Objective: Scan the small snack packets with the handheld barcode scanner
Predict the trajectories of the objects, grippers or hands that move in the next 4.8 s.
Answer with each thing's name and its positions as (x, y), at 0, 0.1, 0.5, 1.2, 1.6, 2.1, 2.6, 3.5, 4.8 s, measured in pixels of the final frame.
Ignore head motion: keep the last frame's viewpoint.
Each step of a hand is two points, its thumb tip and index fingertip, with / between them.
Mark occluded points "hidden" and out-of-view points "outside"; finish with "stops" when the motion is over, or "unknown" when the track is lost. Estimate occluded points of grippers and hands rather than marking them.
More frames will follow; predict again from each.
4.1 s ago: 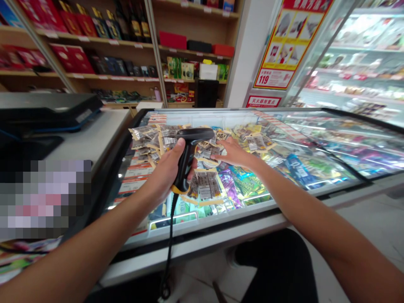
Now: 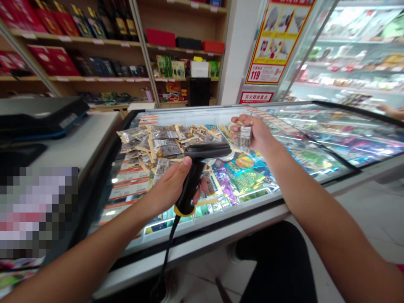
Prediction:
black and yellow barcode scanner: (196, 171) (193, 168) (188, 161) (186, 163) (190, 167) (180, 157) (178, 154) stops
clear tan-edged snack packet: (244, 136) (251, 126) (254, 128) hidden hidden hidden hidden hidden hidden
left hand: (195, 155)/(206, 183) (190, 153)/(204, 180) (184, 147)/(200, 171) (189, 145)/(194, 174) (196, 151)/(195, 179) (179, 138)/(192, 164) (175, 135)/(187, 161) (168, 135)/(185, 155) (168, 136)/(187, 159)
right hand: (239, 124)/(247, 126) (248, 124)/(249, 128) (255, 124)/(249, 122) (217, 135)/(219, 130) (217, 134)/(218, 127) (230, 143)/(224, 140) (205, 140)/(202, 141) (213, 130)/(223, 141) (206, 182)/(207, 175)

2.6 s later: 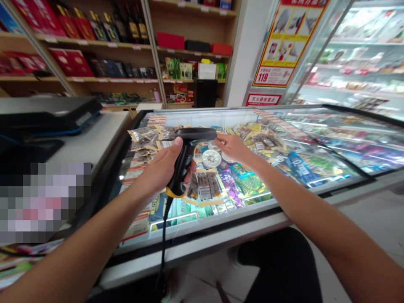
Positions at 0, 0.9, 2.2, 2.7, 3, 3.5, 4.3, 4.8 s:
black and yellow barcode scanner: (186, 154) (183, 153) (183, 153) (189, 159) (189, 160) (174, 146) (182, 158) (181, 151)
clear packet of dark snacks: (209, 187) (209, 187) (209, 187) (223, 154) (225, 154) hidden hidden hidden
clear packet of dark snacks: (193, 188) (193, 188) (193, 188) (193, 188) (193, 188) (193, 188) (214, 152) (234, 148)
left hand: (185, 136)/(195, 161) (178, 135)/(192, 155) (178, 136)/(194, 159) (190, 141)/(194, 167) (192, 141)/(196, 166) (168, 122)/(187, 148) (186, 137)/(189, 165) (180, 134)/(189, 163)
right hand: (212, 141)/(208, 142) (221, 132)/(229, 142) (212, 182)/(212, 176) (218, 147)/(214, 144) (219, 147)/(216, 143) (210, 152)/(213, 151) (213, 163)/(214, 142) (235, 157)/(233, 138)

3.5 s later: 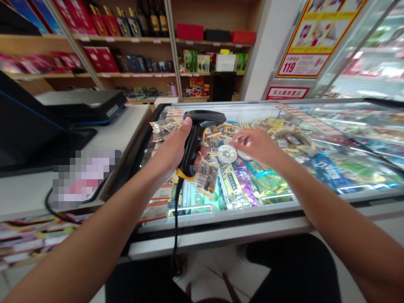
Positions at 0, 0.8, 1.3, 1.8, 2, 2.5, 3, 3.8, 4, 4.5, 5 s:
black and yellow barcode scanner: (196, 136) (203, 149) (203, 142) (200, 140) (197, 139) (196, 141) (207, 148) (199, 137) (194, 133) (192, 134) (189, 138)
clear packet of dark snacks: (206, 178) (233, 146) (254, 143) (275, 161) (275, 161) hidden hidden hidden hidden hidden hidden
clear tan-edged snack packet: hidden hidden hidden hidden hidden (212, 139) (247, 138) (264, 146) hidden hidden hidden
clear tan-edged snack packet: hidden hidden hidden hidden hidden hidden hidden hidden (216, 128) (220, 127) (220, 120)
left hand: (193, 111)/(207, 139) (210, 127)/(209, 156) (203, 125)/(209, 154) (204, 121)/(211, 144) (200, 117)/(207, 148) (196, 118)/(205, 147) (209, 128)/(214, 159) (197, 115)/(209, 139) (189, 108)/(205, 130) (185, 111)/(200, 136) (175, 128)/(197, 136)
right hand: (229, 145)/(231, 145) (231, 157)/(232, 135) (254, 153)/(253, 132) (257, 145)/(261, 136) (267, 145)/(271, 137) (225, 138)/(222, 131) (251, 128)/(256, 139) (267, 135)/(269, 135) (234, 133)/(234, 129) (229, 124)/(232, 125) (234, 123)/(239, 122)

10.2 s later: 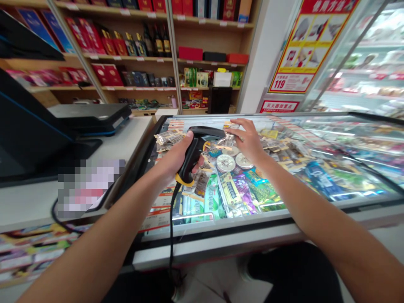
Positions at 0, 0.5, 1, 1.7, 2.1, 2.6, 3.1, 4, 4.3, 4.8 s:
black and yellow barcode scanner: (196, 149) (196, 150) (192, 145) (186, 143) (202, 155) (207, 156) (200, 152) (197, 151) (201, 154) (202, 155)
clear tan-edged snack packet: (230, 135) (238, 134) hidden hidden hidden hidden hidden hidden hidden hidden
clear tan-edged snack packet: hidden hidden hidden (213, 146) (236, 138) (239, 138) (285, 126) hidden hidden hidden
clear tan-edged snack packet: hidden hidden hidden hidden hidden hidden hidden (219, 145) (233, 147) (239, 144)
left hand: (194, 126)/(204, 151) (196, 128)/(205, 152) (191, 122)/(200, 148) (180, 122)/(196, 143) (201, 133)/(211, 158) (207, 134)/(215, 159) (199, 128)/(211, 153) (193, 130)/(205, 154) (194, 135)/(210, 163) (197, 134)/(210, 158)
right hand: (234, 135)/(222, 132) (247, 127)/(237, 124) (261, 133)/(265, 135) (219, 138)/(212, 137) (239, 134)/(233, 136) (242, 134)/(234, 136) (291, 129)/(286, 124) (219, 151)/(220, 145) (237, 146)/(229, 142) (245, 143)/(235, 141)

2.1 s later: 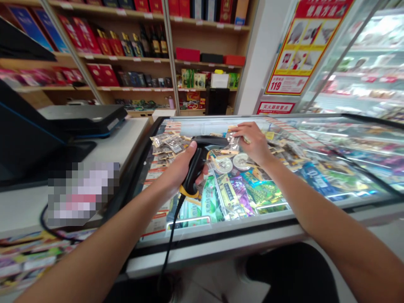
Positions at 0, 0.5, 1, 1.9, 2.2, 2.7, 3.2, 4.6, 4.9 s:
black and yellow barcode scanner: (199, 158) (203, 159) (196, 156) (194, 154) (198, 157) (198, 159) (196, 156) (207, 164) (208, 164)
clear tan-edged snack packet: (233, 141) (236, 140) (281, 129) hidden hidden hidden hidden hidden hidden
clear tan-edged snack packet: hidden hidden hidden (216, 147) (230, 149) (236, 147) (275, 152) hidden hidden
left hand: (198, 136)/(208, 161) (203, 138)/(212, 162) (195, 132)/(208, 157) (189, 133)/(202, 157) (191, 138)/(207, 166) (193, 137)/(206, 161) (192, 136)/(205, 163) (204, 174)/(197, 178) (205, 172)/(196, 177)
right hand: (236, 137)/(230, 139) (239, 136)/(231, 138) (287, 131)/(282, 127) (216, 153)/(217, 147) (234, 149)/(226, 145) (242, 146)/(232, 143) (274, 155)/(268, 142) (232, 160)/(226, 145) (233, 159)/(227, 145)

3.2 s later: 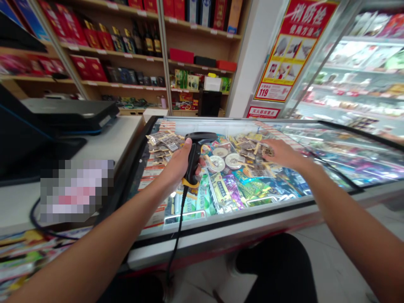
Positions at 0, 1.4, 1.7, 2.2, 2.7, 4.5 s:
black and yellow barcode scanner: (194, 153) (204, 161) (205, 160) (178, 137) (180, 141) (196, 154)
left hand: (191, 135)/(202, 160) (202, 169)/(195, 173) (202, 168)/(193, 173) (181, 124)/(183, 144) (183, 127)/(180, 149) (200, 140)/(204, 161)
right hand: (262, 154)/(257, 143) (226, 158)/(220, 145) (226, 158)/(220, 144) (220, 152)/(219, 146) (190, 161)/(185, 159) unknown

